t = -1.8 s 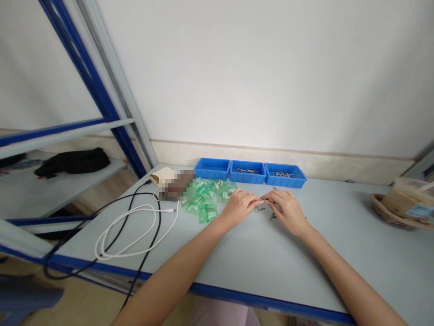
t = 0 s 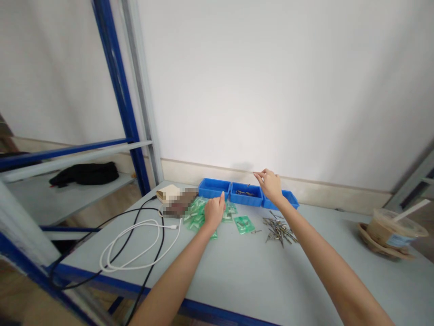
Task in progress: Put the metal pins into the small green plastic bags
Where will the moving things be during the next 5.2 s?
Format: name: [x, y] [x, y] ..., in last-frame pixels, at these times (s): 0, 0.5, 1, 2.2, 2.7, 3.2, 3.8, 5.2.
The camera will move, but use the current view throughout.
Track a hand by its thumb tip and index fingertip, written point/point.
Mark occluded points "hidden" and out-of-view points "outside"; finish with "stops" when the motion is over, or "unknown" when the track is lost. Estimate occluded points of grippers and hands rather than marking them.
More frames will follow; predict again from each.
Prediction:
small white tube tool: [223, 194] [239, 205] [253, 221] [253, 220] [254, 222] [244, 209] [251, 219] [257, 223]
left hand: [224, 193]/[225, 211] [240, 205]/[235, 215] [252, 223]/[251, 221] [254, 221]/[248, 223] [255, 223]/[249, 225] [244, 209]/[238, 218] [251, 219]/[242, 223] [258, 221]/[256, 230]
right hand: [256, 174]/[255, 176] [270, 224]/[270, 222] [258, 221]/[256, 220] [258, 223]/[254, 221] [257, 225]/[255, 222] [256, 184]/[254, 184] [261, 231]/[260, 230] [261, 223]/[259, 223]

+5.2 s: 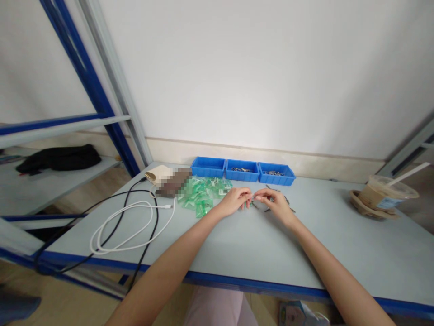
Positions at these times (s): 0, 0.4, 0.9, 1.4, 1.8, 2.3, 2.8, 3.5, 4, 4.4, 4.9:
left hand: [254, 195]/[252, 204] [252, 195]/[250, 203] [251, 197]/[246, 202] [248, 195]/[245, 198] [252, 198]/[246, 202] [252, 198]/[248, 203] stops

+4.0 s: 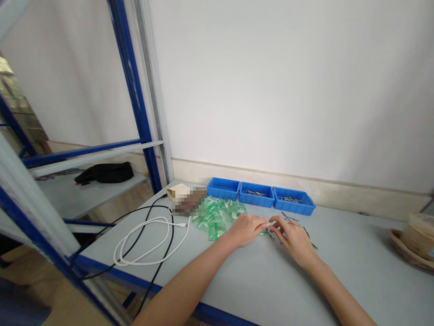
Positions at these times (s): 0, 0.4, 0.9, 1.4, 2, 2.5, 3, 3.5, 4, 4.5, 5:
metal pin: [273, 224] [273, 226] [274, 225] [272, 226] [270, 227] [269, 225] [268, 196] hidden hidden hidden hidden
metal pin: hidden hidden hidden hidden hidden hidden [270, 232] [264, 226] stops
left hand: [267, 225]/[264, 230] [268, 226]/[264, 228] [268, 227]/[264, 229] [264, 224]/[264, 229] [266, 223]/[261, 232] [267, 221]/[257, 234] [259, 225]/[248, 225] [252, 221]/[246, 223] [261, 223]/[259, 224] stops
right hand: [272, 227]/[269, 224] [274, 225]/[272, 228] [275, 227]/[269, 226] [273, 225]/[272, 231] [272, 228]/[271, 230] [273, 226]/[272, 235] [271, 198]/[269, 204] [267, 228]/[270, 226] [268, 222]/[270, 225] [270, 222]/[266, 224] [268, 222]/[266, 227]

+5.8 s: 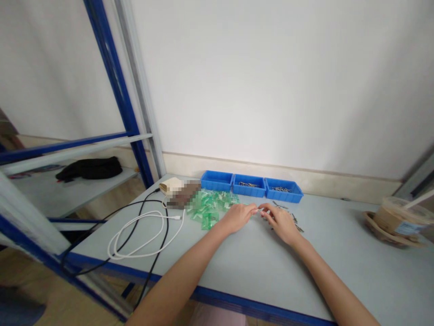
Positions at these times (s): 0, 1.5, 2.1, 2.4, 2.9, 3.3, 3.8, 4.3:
right hand: [261, 212]/[259, 212] [265, 214]/[262, 214] [262, 216]/[261, 215] [260, 218]/[261, 218] [257, 220]/[259, 220] [262, 213]/[263, 220] [262, 214]/[262, 219] [262, 215]/[265, 225]

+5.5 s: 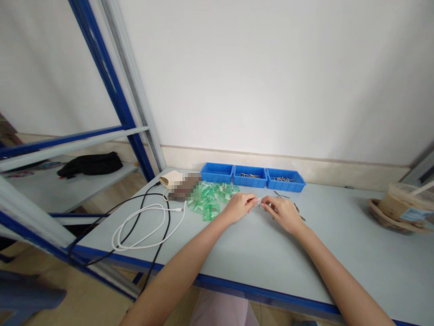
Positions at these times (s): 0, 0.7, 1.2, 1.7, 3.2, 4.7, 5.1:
small white tube tool: [257, 201] [258, 201] [258, 200] [258, 201] [258, 202] [248, 191] [254, 195]
metal pin: [261, 202] [261, 203] [262, 203] [263, 203] [262, 203] [267, 173] hidden
left hand: [259, 199]/[253, 210] [259, 199]/[254, 209] [260, 199]/[252, 210] [259, 199]/[252, 210] [260, 201]/[255, 210] [250, 190]/[245, 205] [254, 195]/[248, 209]
right hand: [262, 204]/[262, 205] [261, 206]/[261, 206] [261, 206]/[263, 207] [262, 205]/[265, 210] [263, 204]/[265, 211] [267, 174]/[268, 175] [271, 210]/[271, 209]

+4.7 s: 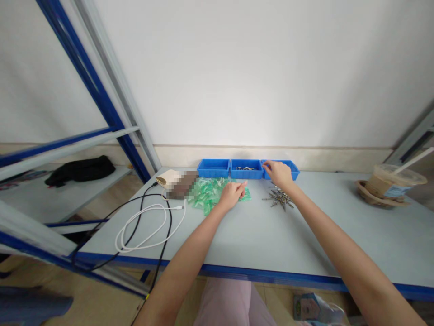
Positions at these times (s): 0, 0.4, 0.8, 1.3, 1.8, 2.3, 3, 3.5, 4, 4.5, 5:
small white tube tool: [245, 184] [251, 186] [256, 195] [257, 194] [258, 196] [258, 194] [261, 193] [258, 193] [259, 192] [259, 194] [256, 195]
left hand: [247, 183]/[243, 197] [251, 187]/[246, 201] [255, 197]/[254, 198] [257, 195]/[255, 196] [257, 197]/[254, 199] [258, 194]/[259, 199] [259, 200]/[261, 194] [258, 193]/[258, 196] [259, 194]/[258, 196] [259, 194]/[258, 194] [255, 192]/[254, 201]
right hand: [262, 166]/[263, 166] [268, 199]/[268, 199] [261, 194]/[262, 197] [263, 194]/[262, 195] [261, 196]/[261, 200] [263, 194]/[262, 198] [266, 188]/[263, 194] [263, 193]/[262, 198] [263, 193]/[262, 197] [263, 193]/[263, 202] [260, 194]/[261, 201]

